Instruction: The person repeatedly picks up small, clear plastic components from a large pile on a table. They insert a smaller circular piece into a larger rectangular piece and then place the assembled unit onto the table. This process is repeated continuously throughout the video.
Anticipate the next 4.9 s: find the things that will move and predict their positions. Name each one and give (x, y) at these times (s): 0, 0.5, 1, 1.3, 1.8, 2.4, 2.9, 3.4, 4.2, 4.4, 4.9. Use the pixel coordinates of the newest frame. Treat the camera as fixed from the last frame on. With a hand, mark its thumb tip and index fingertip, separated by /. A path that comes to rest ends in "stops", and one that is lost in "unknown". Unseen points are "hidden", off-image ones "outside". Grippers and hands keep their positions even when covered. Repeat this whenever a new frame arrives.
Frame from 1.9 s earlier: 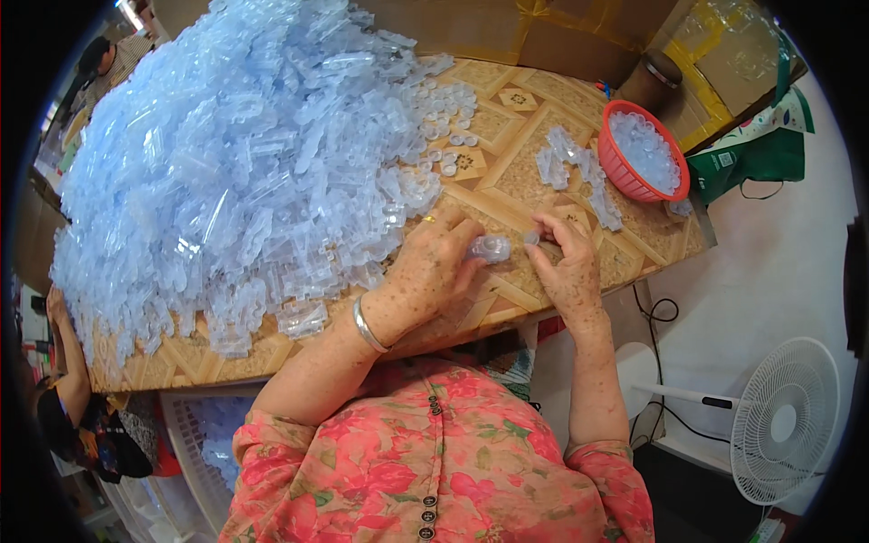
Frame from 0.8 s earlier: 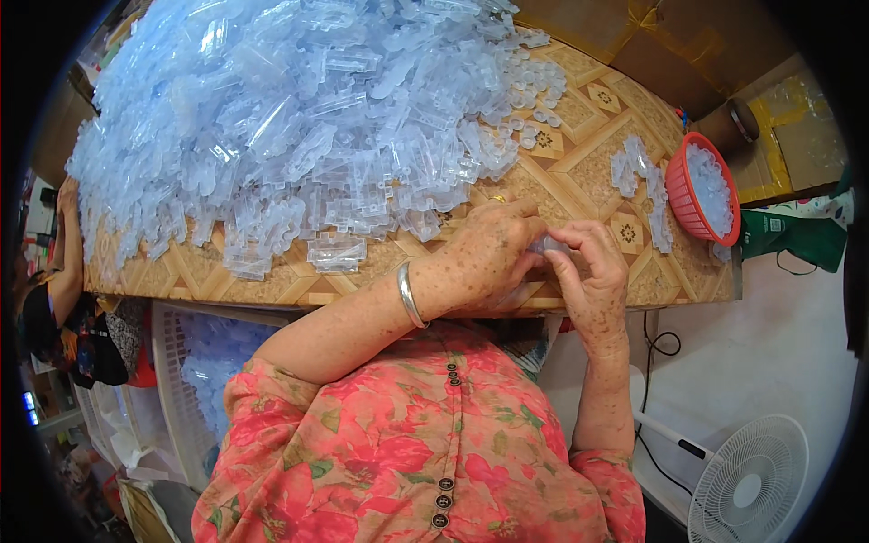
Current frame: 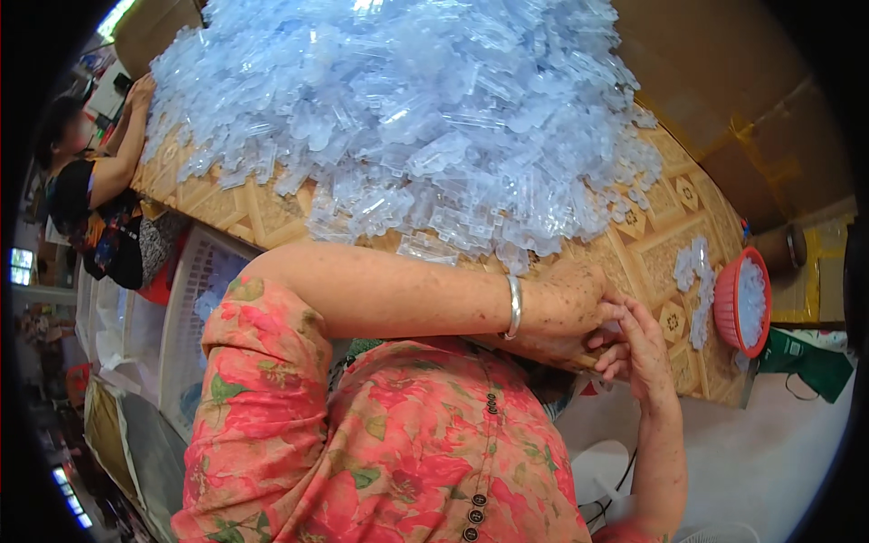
clear rectangular plastic housing: (608, 322) (610, 329) (529, 317) (233, 299) hidden hidden hidden hidden hidden hidden hidden
bunch of clear round caps: (634, 170) (634, 170) (634, 170) (634, 170) (634, 170) (606, 213) (624, 257) stops
clear plastic shell half: hidden hidden hidden hidden hidden hidden hidden hidden (625, 324) (602, 332) (595, 326)
left hand: (615, 321)/(608, 320) (612, 320)/(611, 317) (516, 310)/(534, 302) (228, 291)/(230, 289) (224, 239)/(222, 225) (523, 319)/(554, 293) (589, 337)/(611, 320) (577, 337)/(601, 316) (594, 345)/(633, 293) (595, 350)/(617, 313) (591, 340)/(599, 311)
right hand: (622, 303)/(606, 297) (619, 306)/(605, 314) (633, 297)/(624, 289) (648, 208)/(654, 198) (615, 133)/(623, 128) (617, 185)/(621, 173) (637, 206)/(640, 191) (634, 144)/(646, 139) (603, 342)/(645, 321) (578, 354)/(621, 330) (692, 342)/(712, 337)

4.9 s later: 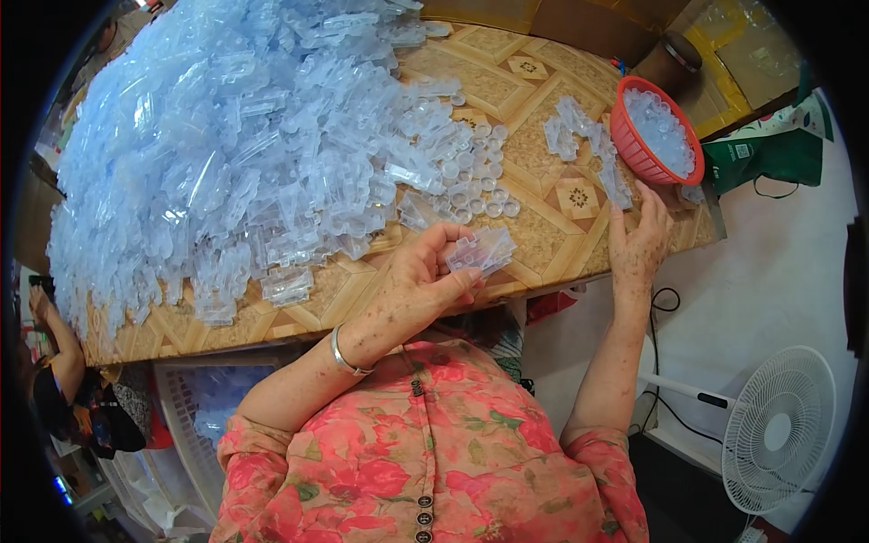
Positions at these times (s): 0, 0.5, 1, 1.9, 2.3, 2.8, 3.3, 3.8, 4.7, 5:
clear plastic shell half: (479, 252) (486, 241) (470, 219) (486, 231) (487, 232) (481, 240) (472, 256) stops
clear plastic shell half with hole: (618, 187) (573, 206) (538, 219) (493, 231) (492, 231) (486, 237) (474, 254) stops
small clear round cap: hidden hidden hidden hidden hidden hidden hidden (553, 217) (484, 250) (479, 247)
left hand: (481, 270)/(478, 235) (473, 252)/(477, 224) (432, 211)/(467, 195) (466, 247)/(485, 198) (466, 252)/(489, 200) (481, 271)/(483, 195) (457, 271)/(462, 237) stops
right hand: (617, 204)/(637, 187) (571, 245)/(568, 219) (532, 250)/(553, 188) (467, 266)/(511, 196) (468, 263)/(514, 197) (461, 263)/(505, 199) (509, 245)/(517, 209) (551, 225)/(551, 209) (488, 267)/(492, 240) (477, 265)/(483, 236)

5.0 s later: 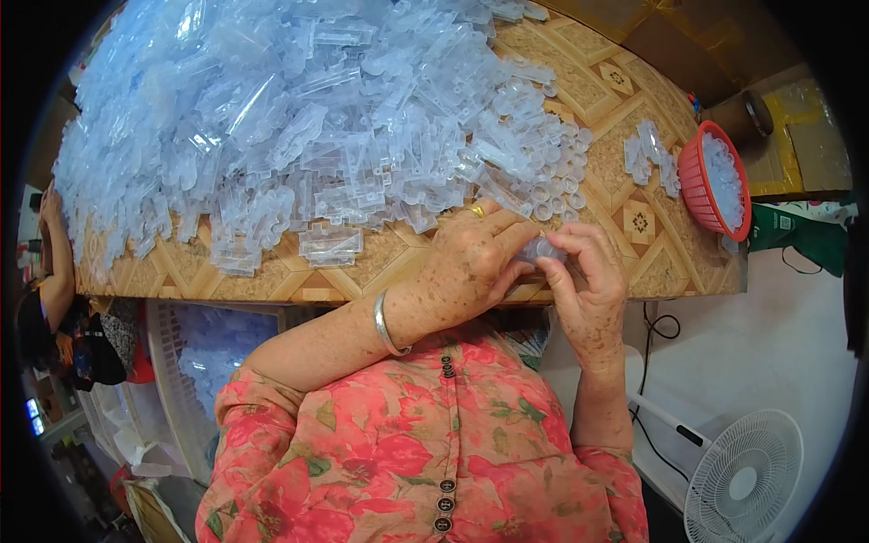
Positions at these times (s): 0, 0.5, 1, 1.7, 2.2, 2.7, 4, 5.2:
clear plastic shell half: (539, 250) (545, 251) (548, 263) (539, 253) (143, 302) hidden hidden hidden
clear plastic shell half with hole: (540, 248) (545, 250) (548, 263) (541, 251) (143, 299) hidden hidden hidden
left hand: (520, 268)/(537, 230) (535, 272)/(545, 228) (543, 255)/(555, 240) (536, 260)/(559, 231) (139, 310)/(129, 302) (136, 317)/(121, 302) (535, 225)/(560, 193) (549, 224)/(547, 210)
right hand: (539, 264)/(553, 238) (559, 249)/(555, 233) (558, 240)/(543, 244) (555, 240)/(541, 238) (574, 181)/(587, 160) (548, 130)/(565, 116) (599, 227)/(601, 209) (645, 176)/(646, 161)

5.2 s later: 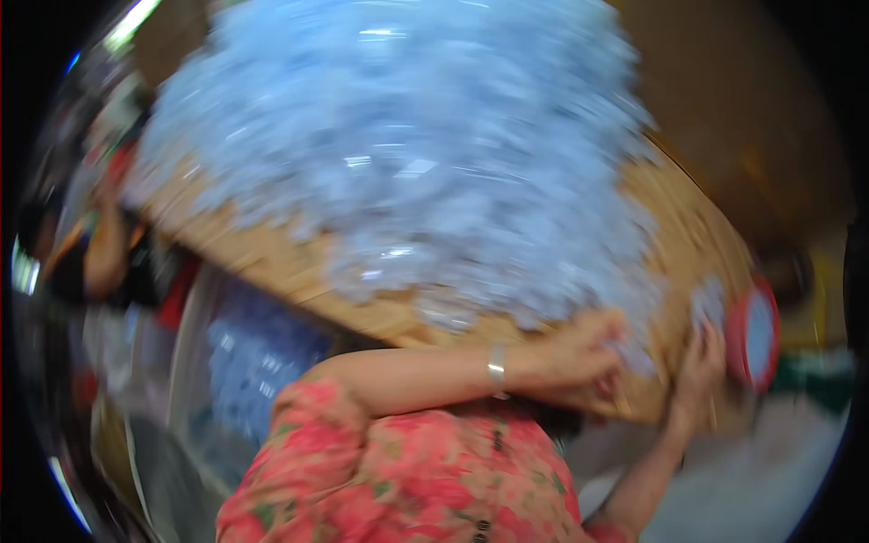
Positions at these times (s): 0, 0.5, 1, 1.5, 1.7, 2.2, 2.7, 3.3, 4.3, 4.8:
clear plastic shell half: (633, 353) (620, 354) (627, 343) (625, 324) (630, 325) (632, 332) (628, 351) (631, 354) (631, 360) (636, 360)
clear plastic shell half with hole: hidden (667, 377) (654, 364) (649, 355) (646, 356) (657, 364) (634, 355) stops
left hand: (618, 357)/(619, 345) (618, 350)/(623, 346) (629, 334)/(640, 321) (620, 299)/(641, 299) (626, 308)/(644, 298) (630, 323)/(645, 308) (629, 347)/(648, 327) (631, 352)/(654, 330) (634, 357)/(656, 335) (630, 387)/(662, 326)
right hand: (699, 332)/(703, 318) (682, 388)/(677, 380) (653, 394)/(665, 377) (635, 389)/(657, 366) (637, 371)/(680, 353) (626, 379)/(682, 345) (600, 372)/(665, 335) unknown

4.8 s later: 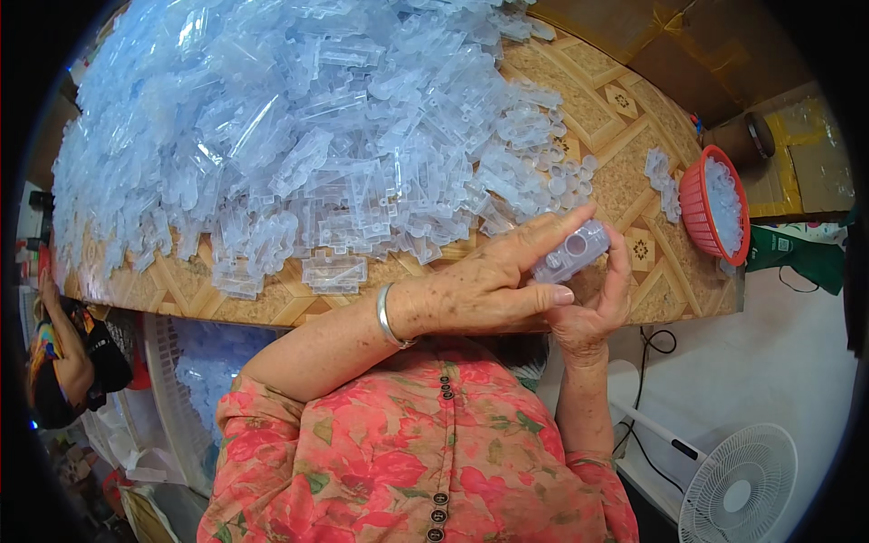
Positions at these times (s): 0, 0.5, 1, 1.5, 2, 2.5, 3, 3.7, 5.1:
clear plastic shell half: (570, 254) (570, 284) (564, 280) (563, 277) (562, 283) (560, 284) (560, 282) (531, 286) (546, 278)
clear plastic shell half with hole: (572, 252) (572, 283) (565, 279) (565, 275) (563, 282) (561, 284) (562, 283) (533, 285) (548, 278)
small clear round cap: hidden hidden hidden hidden (614, 261) (566, 282) (567, 281) (537, 283) (552, 275)
left hand: (568, 290)/(589, 206) (548, 304)/(577, 263) (540, 298)/(568, 260) (539, 296)/(567, 257) (541, 301)/(562, 263) (538, 304)/(558, 267) (538, 299)/(554, 267) (544, 306)/(545, 271) (538, 301)/(564, 263)
right hand: (530, 278)/(600, 228) (563, 302)/(585, 268) (555, 297)/(571, 270) (601, 177)/(597, 155) (610, 269)/(617, 253) (566, 299)/(578, 278) (578, 289)/(586, 268) (543, 282)/(530, 275) (569, 258)/(551, 250)

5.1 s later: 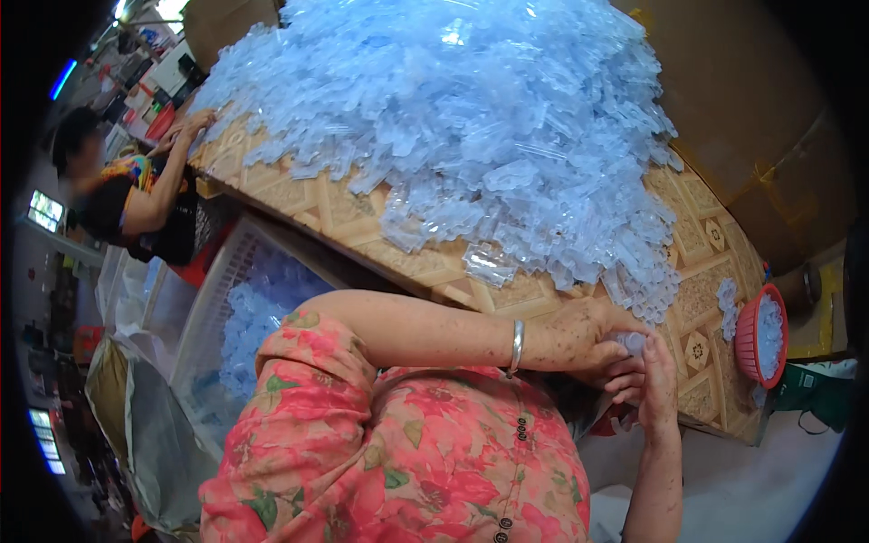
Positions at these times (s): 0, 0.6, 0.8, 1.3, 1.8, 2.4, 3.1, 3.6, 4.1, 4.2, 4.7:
clear plastic shell half: hidden hidden hidden hidden (647, 295) (645, 305) (640, 319) (638, 325) (640, 317) (640, 319) (640, 328)
clear plastic shell half with hole: hidden hidden hidden hidden (732, 319) (732, 319) (732, 319) (732, 319) (722, 327) (717, 329) (711, 317)
left hand: (623, 351)/(649, 329) (263, 298)/(259, 275) (347, 329)/(370, 286) (605, 342)/(616, 325) (637, 268)/(658, 282) (639, 299)/(655, 303) (639, 319)/(653, 323) (632, 294)/(647, 320) (632, 291)/(647, 312) (633, 292)/(648, 315) (633, 298)/(647, 326)
right hand: (649, 334)/(633, 331) (651, 318)/(639, 308) (654, 310)/(662, 298) (643, 289)/(652, 275) (640, 325)/(652, 309) (673, 331)/(686, 323) (619, 345)/(659, 312) (665, 342)/(695, 314) (694, 353)/(713, 343) (691, 359)/(710, 348) (683, 347)/(706, 330)

